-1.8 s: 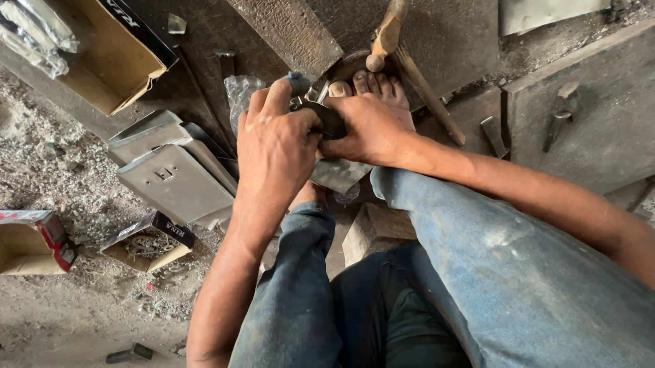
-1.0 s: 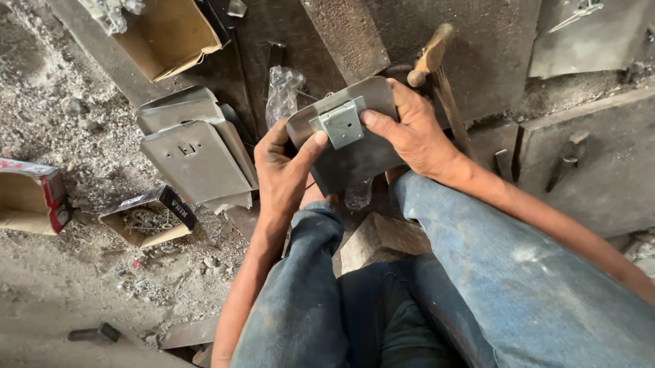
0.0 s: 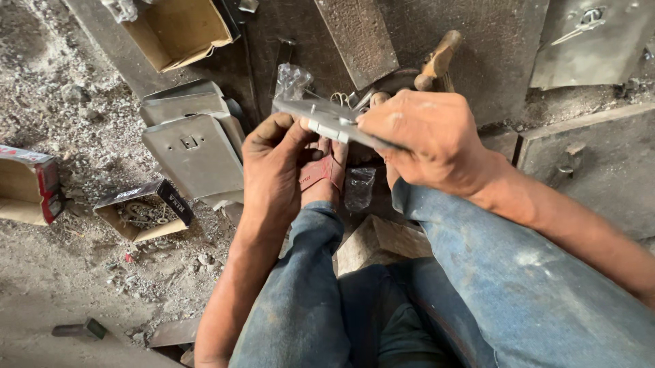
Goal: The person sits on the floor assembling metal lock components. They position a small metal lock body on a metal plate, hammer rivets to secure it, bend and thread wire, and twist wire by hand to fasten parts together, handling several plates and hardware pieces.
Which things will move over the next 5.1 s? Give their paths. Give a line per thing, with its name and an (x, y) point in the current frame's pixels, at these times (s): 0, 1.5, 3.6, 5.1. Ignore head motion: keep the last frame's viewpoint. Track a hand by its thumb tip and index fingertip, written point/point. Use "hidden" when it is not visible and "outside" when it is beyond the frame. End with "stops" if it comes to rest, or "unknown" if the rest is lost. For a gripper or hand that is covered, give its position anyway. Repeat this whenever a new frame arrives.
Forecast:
steel plate with lock hole: (341, 121) (324, 64) (322, 41) (314, 46)
small metal lock body: (330, 130) (354, 107) (346, 73) (340, 73)
wooden-handled hammer: (442, 74) (442, 74) hidden (403, 92)
left hand: (307, 122)/(308, 122) (313, 111)/(317, 109) (329, 37)/(325, 44) (330, 37)/(317, 33)
right hand: (368, 138)/(362, 128) (388, 93)/(369, 88) (331, 71)/outside (424, 114)/(435, 118)

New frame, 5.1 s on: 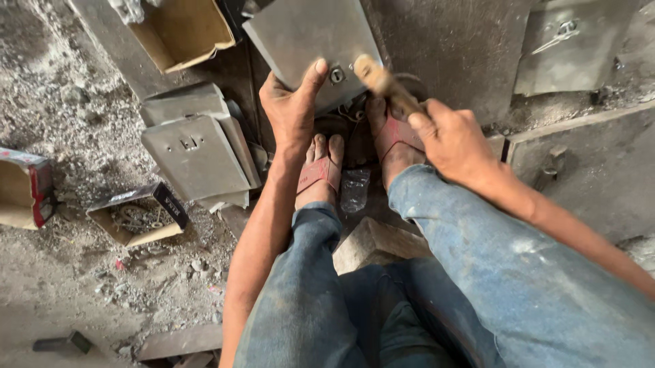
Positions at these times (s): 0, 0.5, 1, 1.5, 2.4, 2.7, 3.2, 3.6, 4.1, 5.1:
steel plate with lock hole: (312, 49) (312, 49) (310, 45) (308, 39) (306, 40) (304, 37) (302, 35) (301, 36) (300, 38) hidden
wooden-handled hammer: (397, 94) (403, 98) (459, 89) (515, 196) (403, 83) (440, 114) (401, 78) (401, 74) (394, 84) (460, 61)
left hand: (328, 39)/(316, 37) (326, 35)/(310, 32) (323, 36)/(309, 37) (319, 33)/(306, 34) (314, 36)/(302, 35) (314, 39)/(301, 37) (314, 38)/(302, 37) (316, 39)/(302, 35) (314, 29)/(299, 29) (369, 164)/(386, 148)
right hand: (417, 116)/(427, 121) (431, 130)/(432, 137) (446, 121)/(448, 125) (432, 116)/(443, 114) (426, 101)/(441, 104) (445, 127)/(449, 124) (422, 101)/(436, 100) (422, 105)/(437, 106) (415, 112)/(434, 111) (387, 173)/(374, 150)

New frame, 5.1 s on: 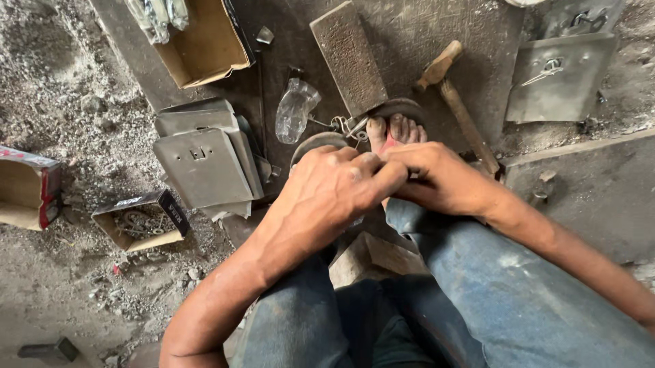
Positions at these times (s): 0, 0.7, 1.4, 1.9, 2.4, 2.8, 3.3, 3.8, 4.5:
steel plate with lock hole: hidden (357, 151) (349, 153) (340, 109) (332, 110) (331, 109) (334, 110) stops
small metal lock body: hidden (350, 134) (335, 139) (324, 96) (318, 97) stops
wooden-handled hammer: (453, 100) (453, 100) (453, 100) (453, 100) (453, 100) (450, 103) (381, 93) (370, 96) (379, 84)
left hand: (370, 185)/(386, 171) (341, 132)/(300, 92) (329, 116)/(319, 118) (319, 45)/(309, 59) (343, 80)/(289, 25) (334, 89)/(289, 43) stops
right hand: (386, 194)/(374, 172) (392, 143)/(374, 134) (349, 131)/(351, 122) unknown

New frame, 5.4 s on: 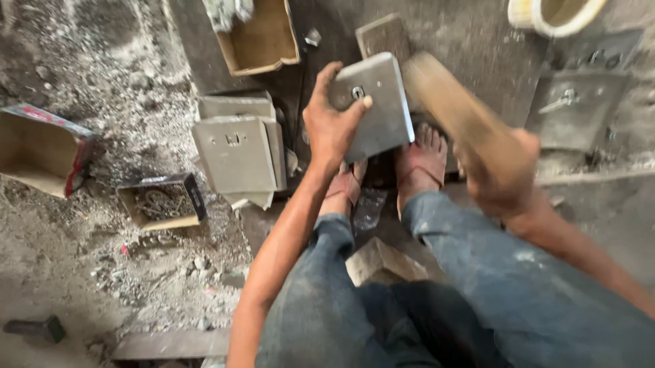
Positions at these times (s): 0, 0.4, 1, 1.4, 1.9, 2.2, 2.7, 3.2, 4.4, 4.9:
steel plate with lock hole: (370, 107) (370, 106) (373, 110) (373, 110) (371, 107) (370, 107) (377, 109) (339, 118) (309, 116) (340, 111)
small metal lock body: (357, 92) (357, 92) (358, 93) (358, 93) (358, 92) (358, 92) (361, 94) (321, 115) (288, 114) (330, 111)
wooden-handled hammer: (466, 118) (473, 143) (426, 103) (431, 99) (425, 127) (434, 121) (474, 104) (478, 117) stops
left hand: (372, 91)/(339, 46) (374, 91)/(341, 46) (373, 92)/(340, 49) (374, 93)/(341, 49) (375, 92)/(342, 48) (373, 91)/(342, 47) (378, 101)/(346, 54) (285, 111)/(300, 85) (233, 122)/(275, 86) (293, 124)/(319, 79)
right hand: (453, 131)/(451, 118) (448, 146)/(447, 142) (436, 133)/(443, 131) (440, 131)/(449, 133) (437, 132)/(447, 136) (439, 140)/(443, 136) (466, 131)/(481, 110) (405, 123)/(394, 110) (364, 141)/(368, 134) (377, 145)/(374, 139)

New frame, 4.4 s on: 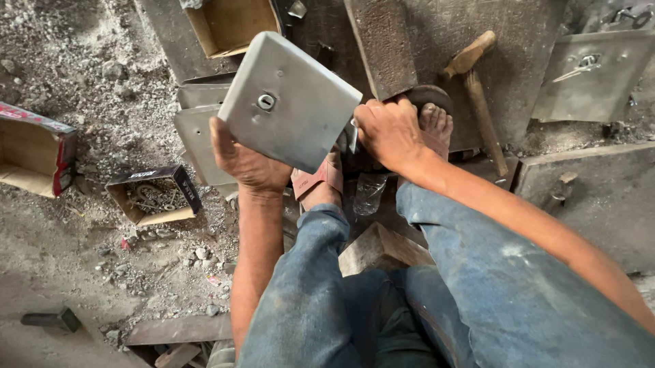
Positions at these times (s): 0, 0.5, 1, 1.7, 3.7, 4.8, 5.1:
steel plate with lock hole: (289, 102) (320, 95) (343, 87) (383, 100) hidden (587, 97) (587, 97)
small metal lock body: (266, 101) (310, 97) (320, 99) (354, 106) hidden (584, 89) (584, 89)
keys on a wire loop: (354, 131) (349, 121) (360, 123) (381, 115) hidden (574, 109) (574, 109)
steel plate with lock hole: (199, 146) (199, 146) (199, 146) (199, 146) (223, 129) (394, 96) (402, 86)
left hand: (205, 114)/(250, 71) (267, 114)/(297, 60) (331, 140)/(327, 67) (398, 160)/(376, 65) (264, 135)/(189, 107) unknown
right hand: (354, 125)/(357, 117) (363, 131)/(360, 125) (374, 126)/(365, 145) (385, 132)/(387, 147) unknown

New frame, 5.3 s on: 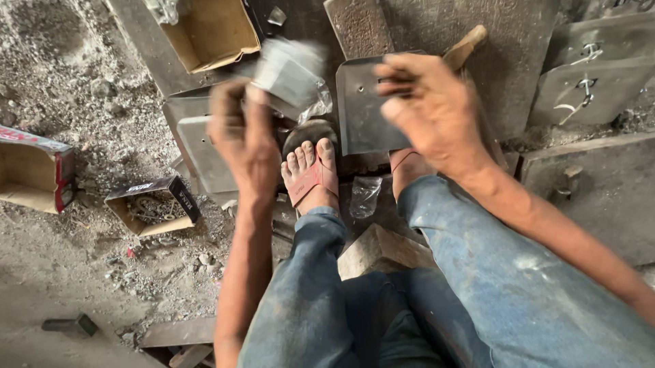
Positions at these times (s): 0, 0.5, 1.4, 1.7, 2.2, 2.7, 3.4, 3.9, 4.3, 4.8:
small metal lock body: (288, 75) (354, 130) (394, 141) (396, 138) (352, 142) (293, 122) (341, 154) hidden hidden hidden
small clear plastic bag: (291, 72) (351, 126) (415, 237) (230, 148) (265, 213) stops
keys on a wire loop: hidden hidden (379, 143) (372, 126) (359, 138) (348, 149) (367, 146) (361, 142) (354, 142) (351, 143)
left hand: (257, 83)/(260, 80) (325, 119)/(310, 110) (353, 223)/(349, 222) (228, 149)/(197, 122) (381, 173)/(352, 121) (287, 112)/(281, 115) (349, 168)/(344, 141) (354, 156)/(347, 141) (347, 150)/(340, 145) (336, 149)/(327, 143)
right hand: (389, 112)/(392, 64) (377, 125)/(374, 107) (386, 110)/(363, 115) (400, 125)/(362, 90) (390, 145)/(342, 112) (365, 159)/(352, 150) (369, 143)/(361, 147) (361, 139)/(355, 145) (355, 142)/(349, 150) (345, 157)/(345, 155)

